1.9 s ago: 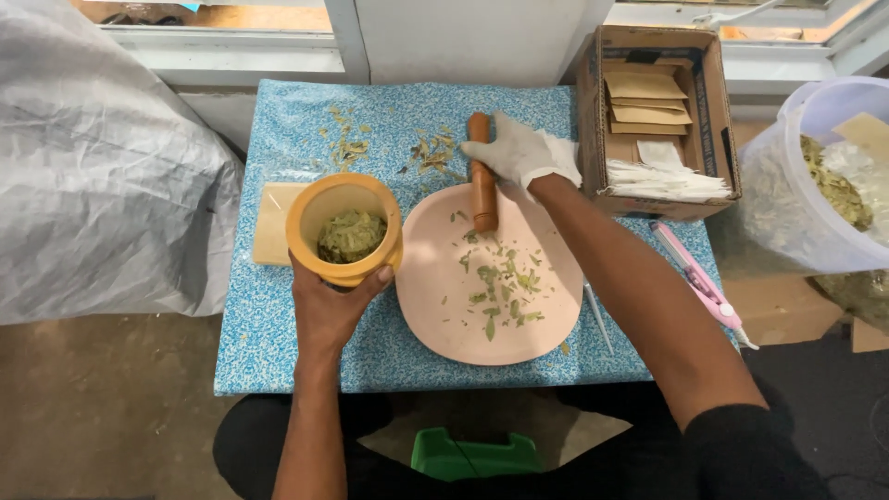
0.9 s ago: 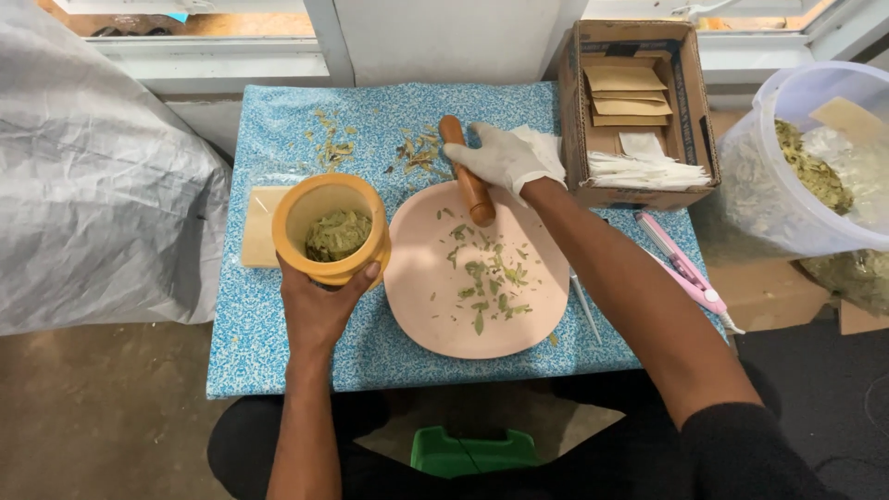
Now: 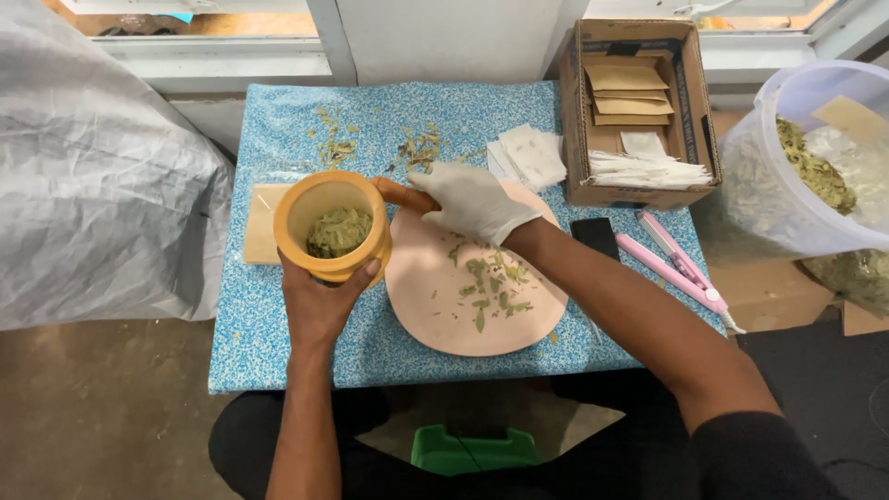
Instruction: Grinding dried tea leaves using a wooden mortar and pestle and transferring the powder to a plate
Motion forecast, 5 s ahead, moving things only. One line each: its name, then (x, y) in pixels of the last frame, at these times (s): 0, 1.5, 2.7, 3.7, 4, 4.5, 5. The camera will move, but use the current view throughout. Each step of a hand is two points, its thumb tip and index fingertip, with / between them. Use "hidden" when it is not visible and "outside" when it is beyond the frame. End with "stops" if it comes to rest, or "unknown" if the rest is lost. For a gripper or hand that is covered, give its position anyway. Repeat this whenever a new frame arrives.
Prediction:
wooden mortar: (332, 229) (333, 228) (406, 230) (432, 247) (436, 246) (431, 244) (424, 248)
wooden pestle: (428, 203) (532, 226) stops
white plastic spoon: (592, 322) (603, 286) (641, 248) (443, 242) (464, 232) (460, 247) (481, 234)
crushed dried tea leaves: (339, 232) (338, 235) (399, 235) (427, 260) (434, 259) (429, 262) (436, 269)
left hand: (378, 257)/(288, 205) (382, 261)/(294, 205) (435, 282)/(356, 194) (448, 290)/(396, 209) (459, 285)/(401, 204) (455, 282)/(398, 203) (452, 279)/(405, 211)
right hand: (425, 218)/(409, 182) (591, 306)/(598, 288) (652, 286)/(628, 251) (468, 260)/(436, 232) (492, 235)/(458, 226) (475, 246)/(459, 250) (475, 234)/(471, 239)

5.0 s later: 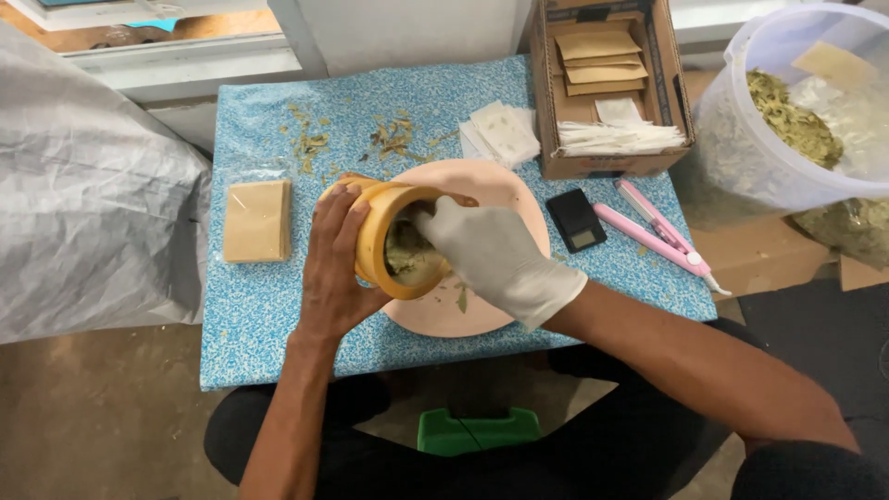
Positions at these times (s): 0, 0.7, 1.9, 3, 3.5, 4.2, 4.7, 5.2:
wooden mortar: (393, 236) (393, 219) (404, 214) (397, 213) (395, 211) (393, 212) stops
white plastic spoon: (420, 215) hidden (460, 243) hidden (457, 236) (474, 246) (461, 244) (449, 242)
crushed dried tea leaves: (407, 256) (426, 254) (454, 269) (458, 267) (458, 273) (458, 272) (449, 273) (447, 277)
left hand: (426, 265)/(369, 200) (426, 249)/(395, 204) (421, 232)/(419, 210) (417, 231)/(413, 208) (413, 229)/(408, 206) (413, 232)/(403, 206) (405, 234)/(398, 209) (413, 232)/(400, 203)
right hand: (445, 218)/(440, 224) (447, 225)/(443, 234) (521, 251)/(473, 243) (480, 217)/(451, 204) (504, 242)/(470, 227) (526, 254)/(490, 234) (447, 230)/(428, 207) (445, 223)/(437, 221)

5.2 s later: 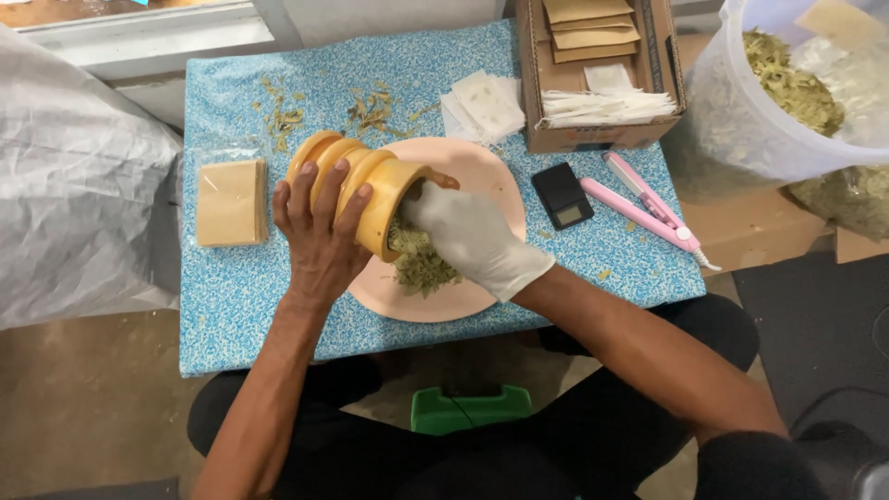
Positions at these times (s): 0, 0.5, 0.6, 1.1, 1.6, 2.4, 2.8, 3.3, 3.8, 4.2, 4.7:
wooden mortar: (358, 190) (355, 190) (354, 191) (351, 189) (348, 184) (344, 183) (349, 175) (349, 174) (358, 152) (350, 147) (341, 132)
left hand: (389, 211)/(370, 182) (383, 207)/(368, 182) (383, 206)/(367, 182) (382, 207)/(365, 180) (382, 201)/(362, 176) (376, 202)/(359, 178) (362, 194)/(377, 190) (355, 190)/(386, 193) (361, 171)/(392, 170) (345, 161)/(387, 171) (354, 153)/(375, 151)
right hand: (420, 201)/(412, 200) (464, 226)/(408, 216) (472, 228)/(419, 217) (494, 216)/(457, 199) (410, 187)/(403, 191) (481, 216)/(448, 185) (424, 213)/(402, 177) (453, 216)/(416, 190) (454, 199)/(413, 182) (467, 195)/(424, 159) (469, 205)/(434, 184)

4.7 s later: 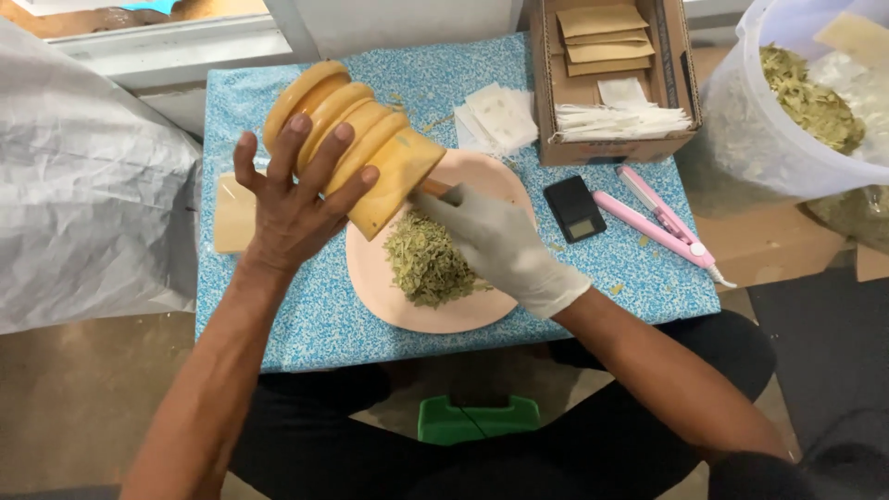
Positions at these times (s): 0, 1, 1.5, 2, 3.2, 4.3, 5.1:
wooden mortar: (353, 146) (341, 161) (339, 161) (334, 158) (231, 178) (195, 148) (205, 83)
wooden pestle: (433, 187) (433, 187) (433, 187) (433, 187) (433, 187) (433, 187) (346, 172)
white plastic spoon: hidden (390, 159) (361, 186) (432, 220) (512, 202) (500, 218) (493, 225)
left hand: (365, 166)/(386, 165) (374, 191)/(318, 151) (370, 185)/(305, 148) (373, 185)/(310, 145) (285, 203)/(202, 160) (249, 171)/(157, 137) (257, 96)/(159, 71)
right hand: (478, 218)/(443, 197) (423, 182)/(402, 165) (407, 190)/(375, 189) (495, 223)/(454, 216) (546, 224)/(526, 202) (516, 231)/(513, 221) (387, 193)/(396, 175)

